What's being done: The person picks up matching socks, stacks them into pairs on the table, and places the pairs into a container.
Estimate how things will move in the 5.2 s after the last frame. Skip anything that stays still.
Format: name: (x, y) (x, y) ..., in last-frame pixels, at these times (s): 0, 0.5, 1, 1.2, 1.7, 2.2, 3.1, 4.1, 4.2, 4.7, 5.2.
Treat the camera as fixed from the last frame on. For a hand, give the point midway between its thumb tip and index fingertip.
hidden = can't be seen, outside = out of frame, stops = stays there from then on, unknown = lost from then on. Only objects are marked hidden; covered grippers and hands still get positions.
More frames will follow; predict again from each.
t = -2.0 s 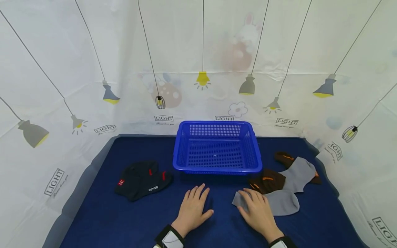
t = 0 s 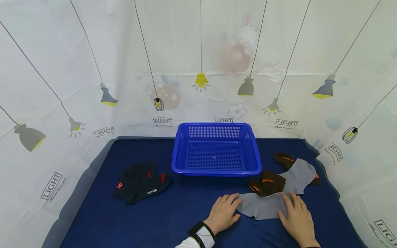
gray ankle sock: (265, 206) (265, 206) (265, 207) (264, 207) (264, 210) (256, 212) (227, 212) (215, 211) (215, 210) (216, 210) (211, 212)
left hand: (239, 202) (240, 204) (239, 205) (239, 204) (238, 205) (229, 205) (202, 205) (189, 206) stops
right hand: (277, 200) (277, 202) (276, 205) (276, 206) (279, 206) (272, 208) (245, 207) (235, 207) (236, 207) (237, 207) (225, 199)

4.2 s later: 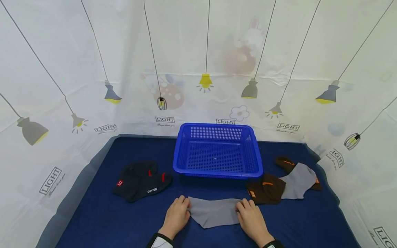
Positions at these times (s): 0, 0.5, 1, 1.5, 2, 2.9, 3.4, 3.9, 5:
gray ankle sock: (216, 211) (217, 211) (211, 213) (211, 213) (223, 207) (220, 207) (220, 204) (212, 199) (189, 205)
left hand: (189, 205) (188, 204) (187, 205) (182, 207) (179, 208) (177, 206) (177, 205) (173, 201) (175, 201)
right hand: (236, 209) (237, 209) (225, 200) (205, 198) (190, 203) (189, 205) (187, 198) (178, 189) (190, 187)

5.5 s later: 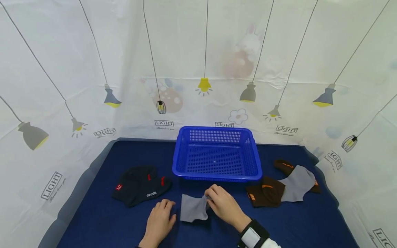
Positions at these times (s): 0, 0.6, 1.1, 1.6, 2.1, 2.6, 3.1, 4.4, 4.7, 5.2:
gray ankle sock: (197, 209) (210, 210) (218, 212) stops
left hand: (177, 205) (179, 206) (184, 206) (195, 202) (199, 206) (199, 209) (195, 204) (200, 208) (197, 206) (193, 204)
right hand: (207, 194) (224, 197) (239, 201) (230, 202) (229, 206) (231, 208) (229, 202) (237, 204) (236, 201) (238, 201)

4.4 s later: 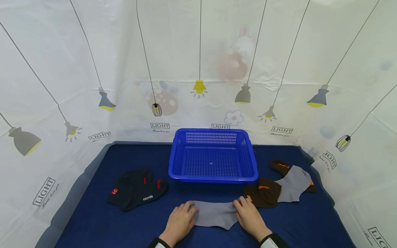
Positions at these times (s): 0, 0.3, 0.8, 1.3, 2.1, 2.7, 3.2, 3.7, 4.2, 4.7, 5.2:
left hand: (197, 210) (194, 208) (189, 207) (190, 208) (187, 206) (189, 203) (195, 206) stops
right hand: (234, 206) (233, 203) (234, 202) (234, 203) (234, 199) (234, 194) (254, 190) (278, 186) stops

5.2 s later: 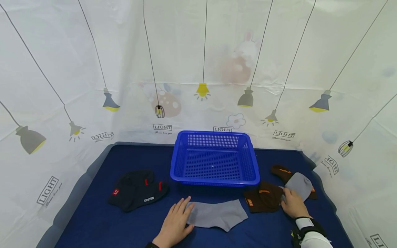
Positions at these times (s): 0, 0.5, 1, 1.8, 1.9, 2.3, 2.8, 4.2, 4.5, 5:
gray ankle sock: (298, 185) (298, 184) (294, 181) (282, 191) (279, 193) (270, 199) (258, 202) (223, 206) (238, 205) (240, 208)
right hand: (280, 193) (281, 191) (297, 179) (280, 190) (277, 191) (267, 197) (256, 198) (222, 197) (220, 203) (213, 202)

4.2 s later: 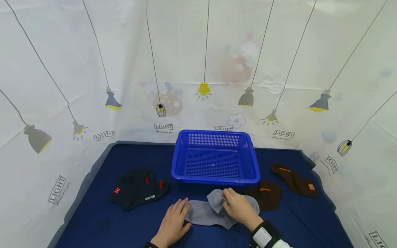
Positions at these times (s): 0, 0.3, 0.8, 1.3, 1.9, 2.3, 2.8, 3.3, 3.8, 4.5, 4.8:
gray ankle sock: (225, 203) (238, 203) (240, 205) (239, 206) (239, 205) (238, 205) (238, 205) (208, 193) (196, 185) (198, 194) (208, 205)
right hand: (223, 195) (220, 202) (213, 200) (209, 207) (208, 206) (209, 203) (212, 197) (210, 188) (199, 183) (194, 181) (204, 186)

